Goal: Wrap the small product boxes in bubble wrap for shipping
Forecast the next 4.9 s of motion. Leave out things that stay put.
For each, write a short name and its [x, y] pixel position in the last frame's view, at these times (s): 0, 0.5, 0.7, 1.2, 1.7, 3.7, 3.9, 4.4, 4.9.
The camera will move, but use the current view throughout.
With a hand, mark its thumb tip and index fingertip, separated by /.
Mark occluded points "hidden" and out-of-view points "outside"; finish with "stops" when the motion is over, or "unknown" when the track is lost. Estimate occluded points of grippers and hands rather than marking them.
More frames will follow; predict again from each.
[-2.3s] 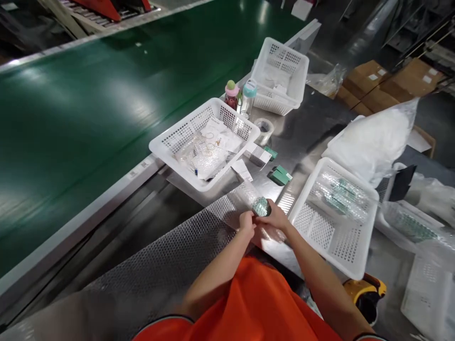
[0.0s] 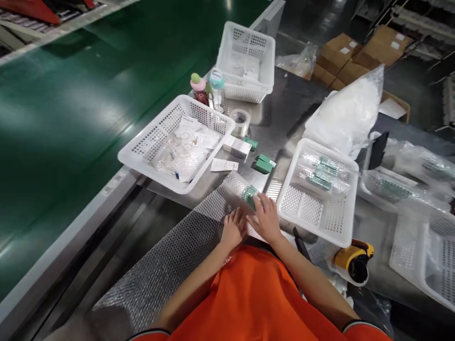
bubble-wrapped bundle with green box: [247, 194] [251, 196] [251, 196] [251, 196] [251, 196] [242, 204] [231, 201] [230, 210] [230, 205]
long bubble wrap strip: [169, 258] [178, 255] [174, 257] [165, 261] [170, 259] hidden hidden hidden hidden
black cutting knife: [301, 243] [300, 238] [287, 252] [210, 197] [272, 247] hidden hidden hidden hidden
yellow tape dispenser: [354, 260] [354, 260] [354, 260] [354, 260] [354, 260] [354, 260] [354, 260] [355, 259] [346, 272]
left hand: [244, 230]/[245, 215] [221, 213]/[218, 200] [221, 215]/[216, 199] [216, 215]/[213, 197] [222, 216]/[214, 198] [239, 195]/[236, 197] [237, 205]/[232, 198] [231, 220]/[231, 208] [231, 219]/[233, 206]
right hand: [249, 216]/[253, 200] [303, 247]/[304, 244] [289, 253]/[286, 246] [222, 201]/[225, 203] [281, 253]/[278, 254] [246, 214]/[245, 197] [234, 220]/[234, 204] [336, 259]/[349, 261] [336, 280]/[336, 283]

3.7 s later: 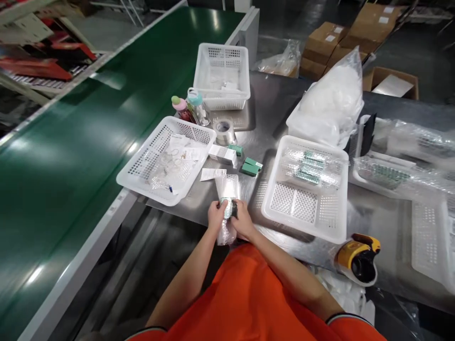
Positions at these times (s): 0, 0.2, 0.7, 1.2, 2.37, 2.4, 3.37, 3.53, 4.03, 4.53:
bubble-wrapped bundle with green box: [227, 208] [217, 206] [218, 216] [218, 211] [217, 213] [218, 212] [209, 202] [211, 198] [213, 191] [211, 194]
yellow tape dispenser: [358, 258] [358, 258] [358, 255] [348, 270] [236, 249] [241, 261] [223, 218] [220, 214] [221, 223] [272, 233]
left hand: [225, 200]/[224, 202] [224, 210]/[220, 204] [221, 225]/[220, 213] [222, 224]/[222, 212] [217, 227]/[210, 202] [218, 228]/[211, 202] [205, 208]/[213, 196] [212, 202]/[215, 191] [217, 191]/[211, 187] [217, 191]/[210, 186]
right hand: [233, 218]/[230, 202] [222, 225]/[222, 209] [335, 257]/[352, 259] [336, 281]/[339, 284] [236, 255]/[240, 264] [239, 262]/[244, 272] [227, 214]/[235, 223] [224, 209]/[232, 219] [226, 225]/[228, 237] unknown

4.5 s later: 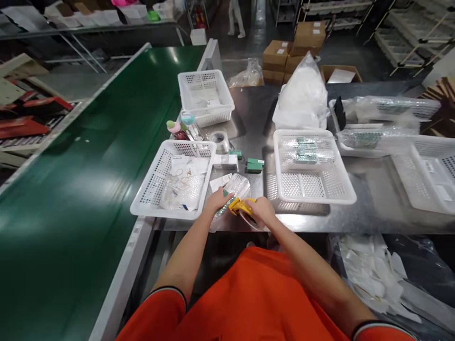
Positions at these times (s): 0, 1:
bubble-wrapped bundle with green box: [227, 199] [313, 176]
yellow tape dispenser: [294, 214] [370, 207]
left hand: [233, 194]/[223, 192] [309, 183]/[316, 166]

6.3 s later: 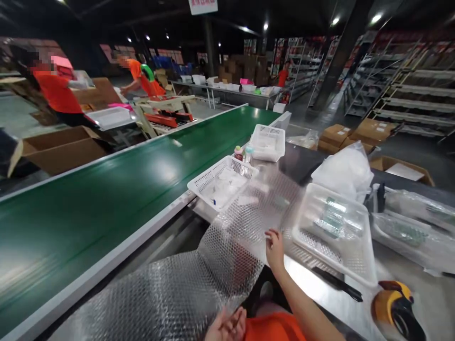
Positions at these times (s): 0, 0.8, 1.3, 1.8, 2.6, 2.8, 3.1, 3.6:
long bubble wrap strip: [206, 270] [221, 259] [219, 255] [232, 243] [213, 266] [207, 265] [209, 260] [209, 260]
small white product box: hidden [259, 187] [259, 187] [257, 187] [262, 223] [259, 226] [263, 217] [263, 220]
right hand: [270, 239]/[263, 235] [270, 239]/[267, 231] [264, 227]/[268, 217] [259, 191]/[261, 184] [266, 231]/[267, 221] [262, 236]/[264, 226] [264, 227]/[267, 218] [265, 229]/[267, 221]

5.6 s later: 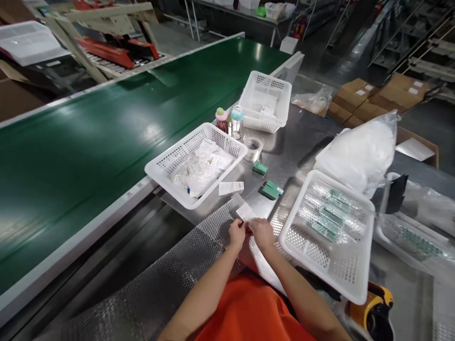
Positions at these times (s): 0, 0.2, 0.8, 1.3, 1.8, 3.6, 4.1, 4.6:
long bubble wrap strip: [181, 265] [184, 268] [180, 269] [167, 280] [159, 293] [178, 266] [146, 291] [146, 291]
small white product box: [247, 215] [248, 216] [243, 217] [240, 219] [236, 223] [243, 229] [235, 221] [235, 221]
small green product box: [271, 190] [271, 190] [271, 190] [271, 190] [271, 190] [265, 191] [238, 238] [228, 238]
left hand: [245, 222]/[245, 226] [246, 221]/[246, 228] [249, 220]/[244, 227] [239, 228]/[235, 230] [237, 225]/[237, 236] [238, 222]/[236, 232] [227, 224]/[230, 233] [220, 244]/[222, 241]
right hand: [253, 224]/[251, 226] [252, 231]/[248, 224] [249, 221]/[251, 213] [242, 228]/[248, 217] [236, 232]/[244, 222] [266, 198]/[268, 188] [235, 244]/[240, 230] [228, 248]/[236, 232]

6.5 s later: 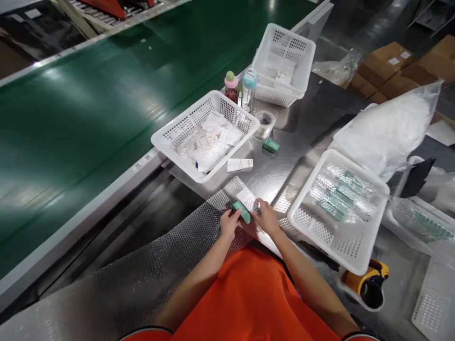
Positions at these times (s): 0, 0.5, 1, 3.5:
long bubble wrap strip: [174, 251] [163, 257] [158, 261] [141, 267]
small white product box: [248, 200] [248, 199] [256, 190] [258, 193]
small green product box: [242, 212] [241, 209] [250, 202] hidden
left hand: [244, 208]/[239, 211] [242, 206]/[241, 211] [249, 200]/[247, 205] unknown
right hand: [254, 211]/[257, 199] [251, 208]/[256, 201] [254, 203]/[262, 195] [255, 199]/[258, 193]

